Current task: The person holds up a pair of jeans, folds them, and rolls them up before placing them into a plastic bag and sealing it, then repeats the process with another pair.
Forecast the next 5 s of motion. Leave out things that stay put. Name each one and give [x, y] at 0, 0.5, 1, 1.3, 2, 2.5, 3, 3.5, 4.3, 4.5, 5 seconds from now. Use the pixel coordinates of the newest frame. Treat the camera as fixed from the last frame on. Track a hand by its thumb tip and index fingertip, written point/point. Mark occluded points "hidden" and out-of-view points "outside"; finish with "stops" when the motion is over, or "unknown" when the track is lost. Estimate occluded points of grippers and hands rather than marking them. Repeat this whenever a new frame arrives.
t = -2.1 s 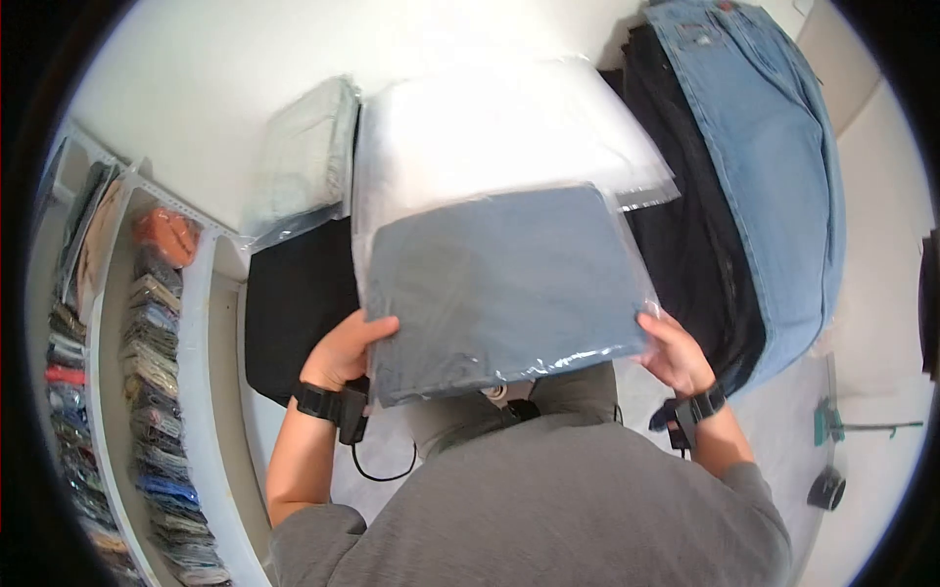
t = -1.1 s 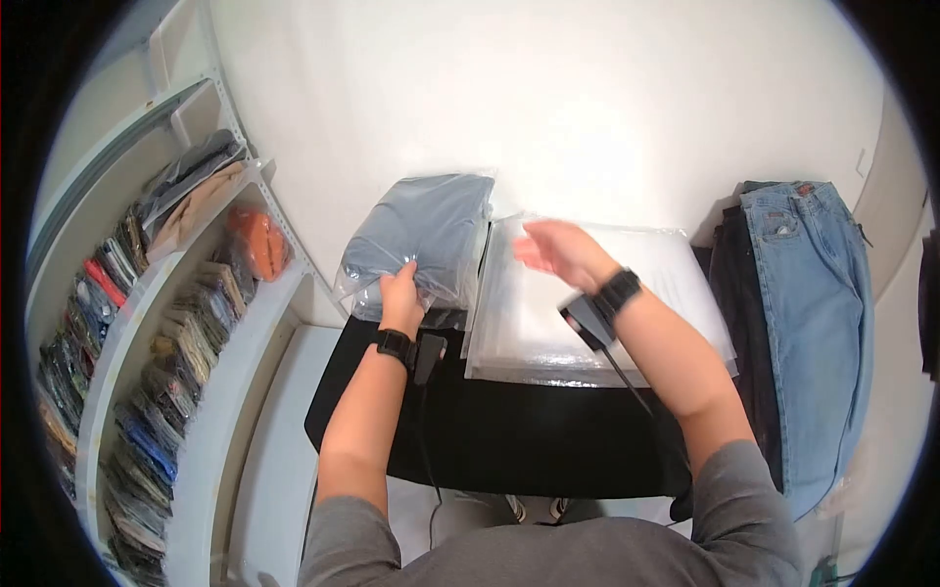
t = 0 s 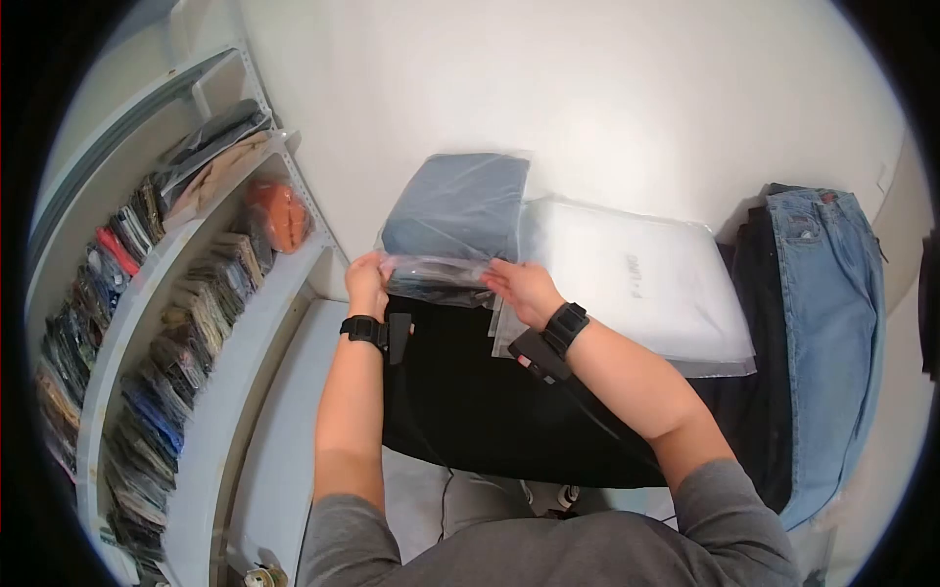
folded blue jeans in clear plastic bag: [457, 217] [453, 216] [463, 212] [464, 213] [466, 208] [478, 221] stops
light blue jeans with orange-lettered label: [833, 338] [833, 338] [833, 338] [833, 338] [833, 338] [833, 338] [833, 338] [838, 364] [855, 345] [839, 441] [777, 457]
left hand: [373, 250]/[379, 250] [435, 237]/[444, 248] [452, 247]/[463, 260] [443, 245]/[455, 262] [400, 241]/[409, 250] [365, 281]/[364, 280] [532, 392]/[531, 395] [552, 427]/[554, 424] [570, 435]/[576, 431] [632, 430]/[639, 417] [671, 398]/[686, 401]
right hand: [495, 255]/[497, 263] [490, 247]/[479, 266] [512, 247]/[512, 265] [491, 267]/[487, 272] [505, 250]/[504, 258] [608, 312]/[597, 301] [783, 308]/[795, 302] [794, 313]/[803, 307] [832, 300]/[829, 304] [890, 299]/[887, 303] [710, 549]/[713, 524]

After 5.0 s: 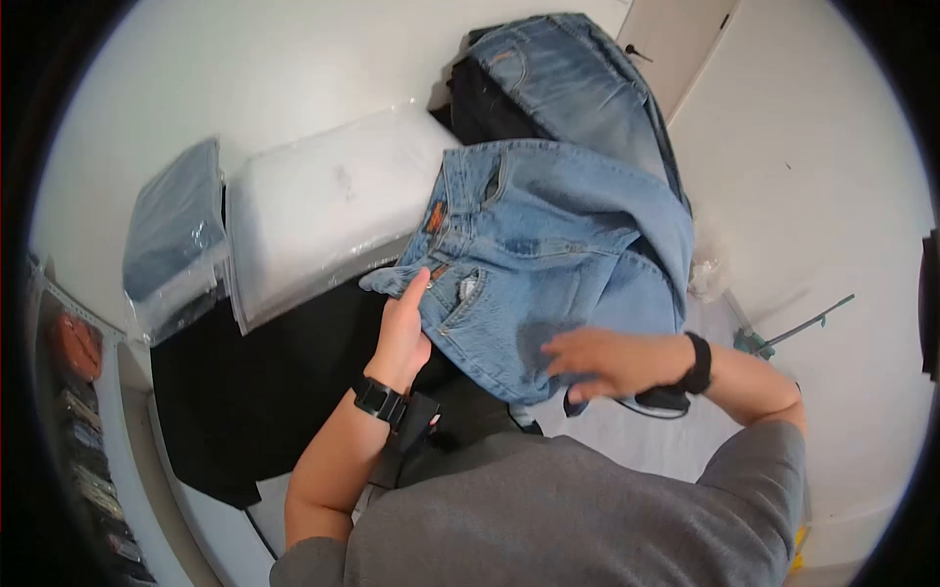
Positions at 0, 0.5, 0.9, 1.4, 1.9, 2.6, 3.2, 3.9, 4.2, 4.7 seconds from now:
light blue jeans with orange-lettered label: [587, 257] [583, 236] [558, 227] [567, 225] [535, 268] [579, 266] [702, 362] [721, 388] [709, 380] [701, 381]
left hand: [408, 265]/[436, 259] [398, 293]/[410, 282] [396, 286]/[407, 275] [392, 293]/[405, 281] [385, 294]/[359, 276] [388, 275]/[374, 272] [742, 278]/[733, 265] [766, 274]/[766, 264] [756, 267]/[753, 263] [753, 252]/[754, 249]
right hand: [570, 384]/[552, 358] [480, 320]/[457, 309] [486, 328]/[473, 318] [456, 296]/[453, 289] [472, 158]/[440, 159] [669, 123]/[654, 87] [857, 384]/[867, 377] [845, 419]/[844, 432] [829, 416]/[828, 426] [833, 419]/[825, 423]

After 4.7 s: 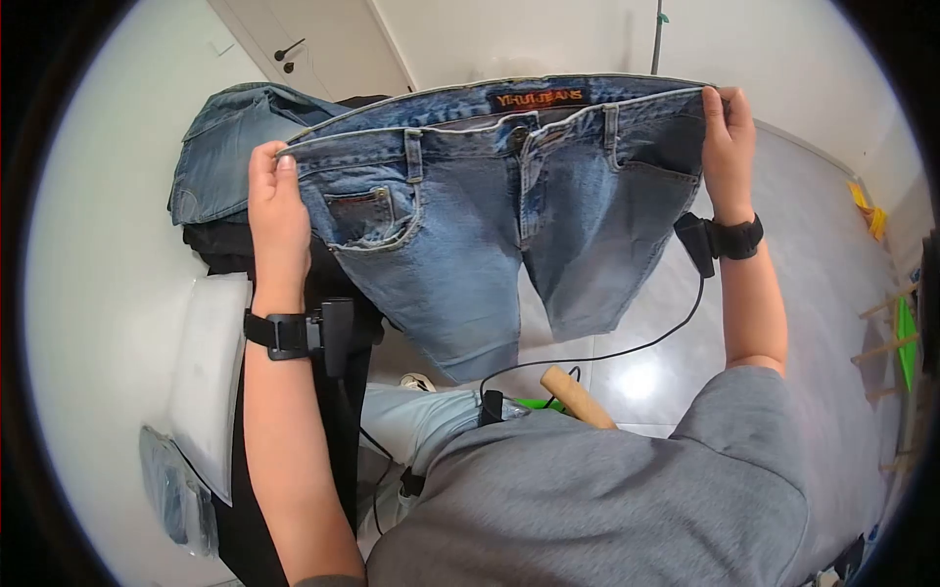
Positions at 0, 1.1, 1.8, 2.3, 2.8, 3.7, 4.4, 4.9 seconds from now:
light blue jeans with orange-lettered label: [507, 235] [621, 170] [455, 181] [465, 200] [469, 210] [498, 159] [511, 176] [528, 218]
left hand: [287, 156]/[296, 145] [218, 42]/[283, 54] [353, 7]/[360, 17] [395, 233]/[399, 203] [461, 257]/[443, 247] [402, 114]/[421, 75] [446, 82]/[439, 68] [536, 115]/[542, 92]
right hand: [703, 88]/[705, 104] outside [378, 18]/[349, 43] [425, 1]/[395, 60] [417, 6]/[394, 68] outside/[510, 16] [562, 76]/[546, 44] [571, 277]/[569, 239]

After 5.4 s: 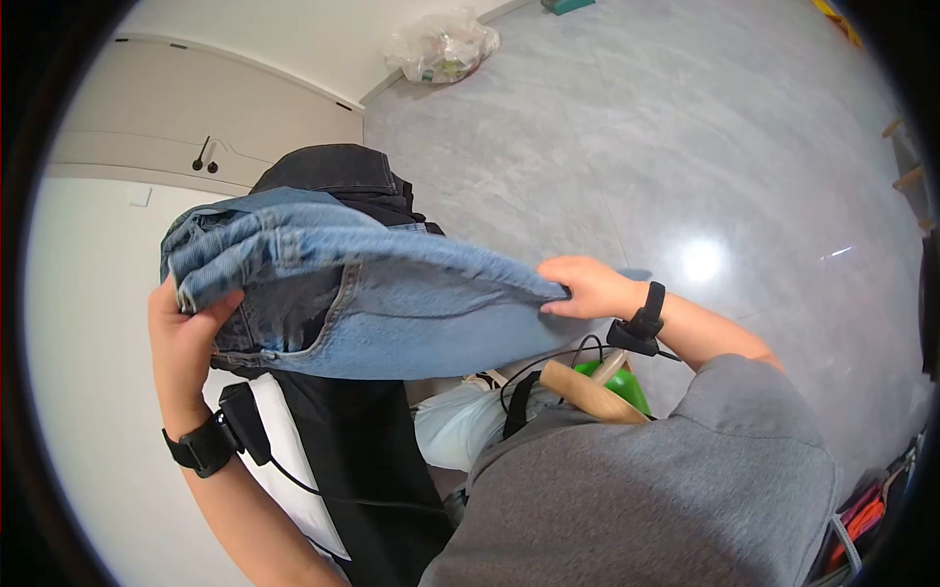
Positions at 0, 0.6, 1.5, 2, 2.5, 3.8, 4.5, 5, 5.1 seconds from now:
light blue jeans with orange-lettered label: [419, 308] [456, 391] [416, 306] [426, 313] [439, 315] [401, 330] [234, 442] [272, 473] [281, 468]
left hand: [237, 296]/[230, 262] [320, 488]/[313, 464] [218, 312]/[202, 288] [289, 315]/[270, 275] [289, 364]/[281, 323] [139, 402]/[131, 373] outside outside outside
right hand: [547, 307]/[536, 282] [537, 321]/[479, 299] [537, 284]/[529, 247] [475, 278]/[471, 242] [487, 254]/[488, 240] [567, 256]/[554, 238] [245, 170]/[244, 152] [199, 388]/[193, 375] [210, 384]/[201, 383]

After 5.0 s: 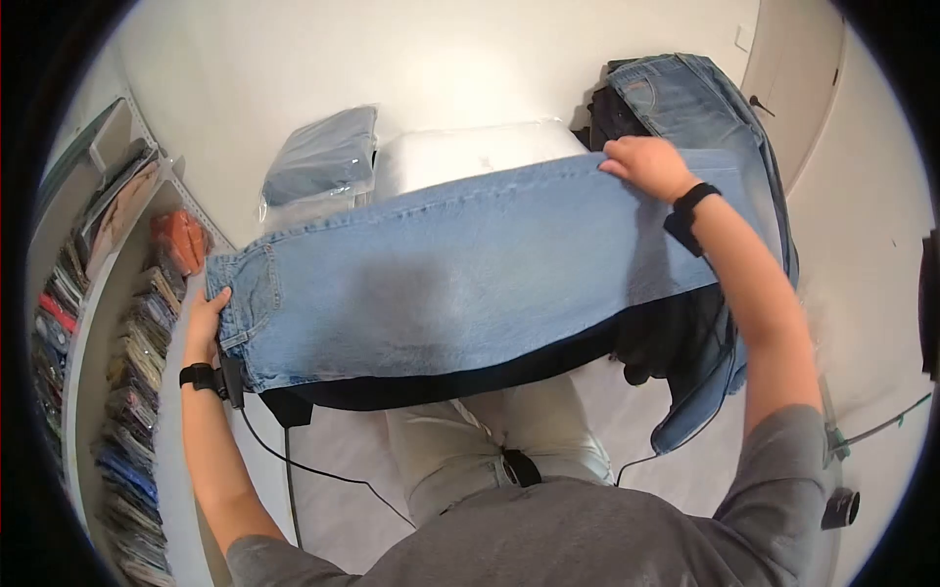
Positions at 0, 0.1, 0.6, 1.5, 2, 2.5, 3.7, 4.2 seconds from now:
light blue jeans with orange-lettered label: [485, 271] [482, 275] [508, 277] [569, 252] [531, 273] [479, 286] [457, 296] [482, 285]
left hand: [226, 286]/[223, 274] [240, 297]/[233, 286] [388, 390]/[387, 330] [400, 376]/[407, 327] [390, 373]/[391, 338] [420, 355]/[418, 337] [373, 343]/[366, 315] [421, 403]/[449, 376]
right hand: [604, 160]/[617, 150] [597, 170]/[596, 153] [750, 229]/[751, 228] [702, 219]/[698, 203] [719, 198]/[732, 204] [689, 207]/[686, 193] [451, 402]/[438, 380] [517, 405]/[494, 389]

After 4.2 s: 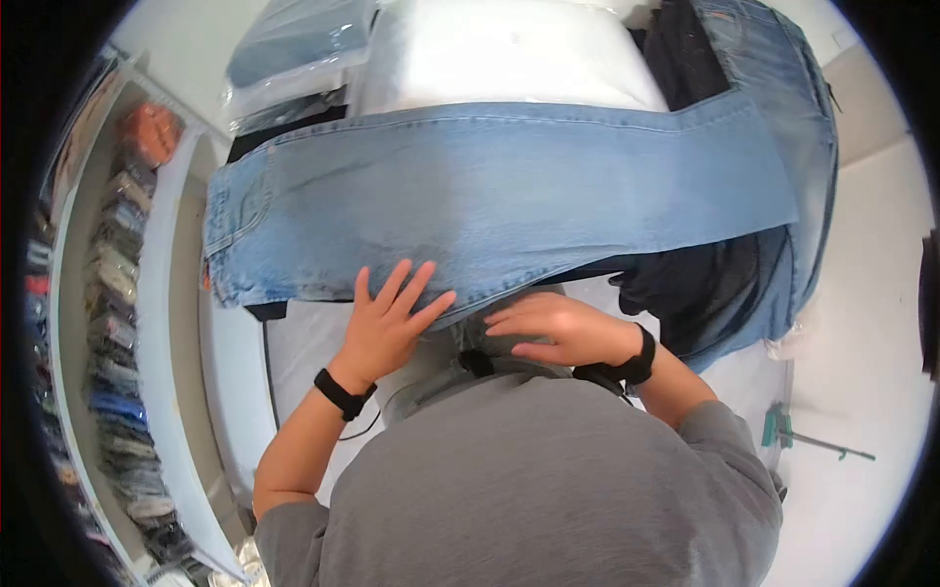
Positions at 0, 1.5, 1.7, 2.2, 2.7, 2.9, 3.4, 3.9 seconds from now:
light blue jeans with orange-lettered label: [499, 191] [544, 190] [547, 187] [549, 186] [500, 191] [498, 193] [497, 191] [484, 196]
left hand: [408, 317]/[443, 294] [409, 302]/[443, 280] [409, 303]/[442, 281] [407, 302]/[440, 281] [404, 306]/[438, 277] [401, 308]/[436, 275] [401, 306]/[435, 279] [394, 307]/[428, 282]
right hand: [517, 350]/[494, 328] [747, 96]/[747, 91] [750, 103]/[753, 101] [736, 98]/[742, 96] [753, 88]/[766, 99] [754, 105]/[769, 115] [548, 287]/[523, 256] [547, 286]/[531, 255]

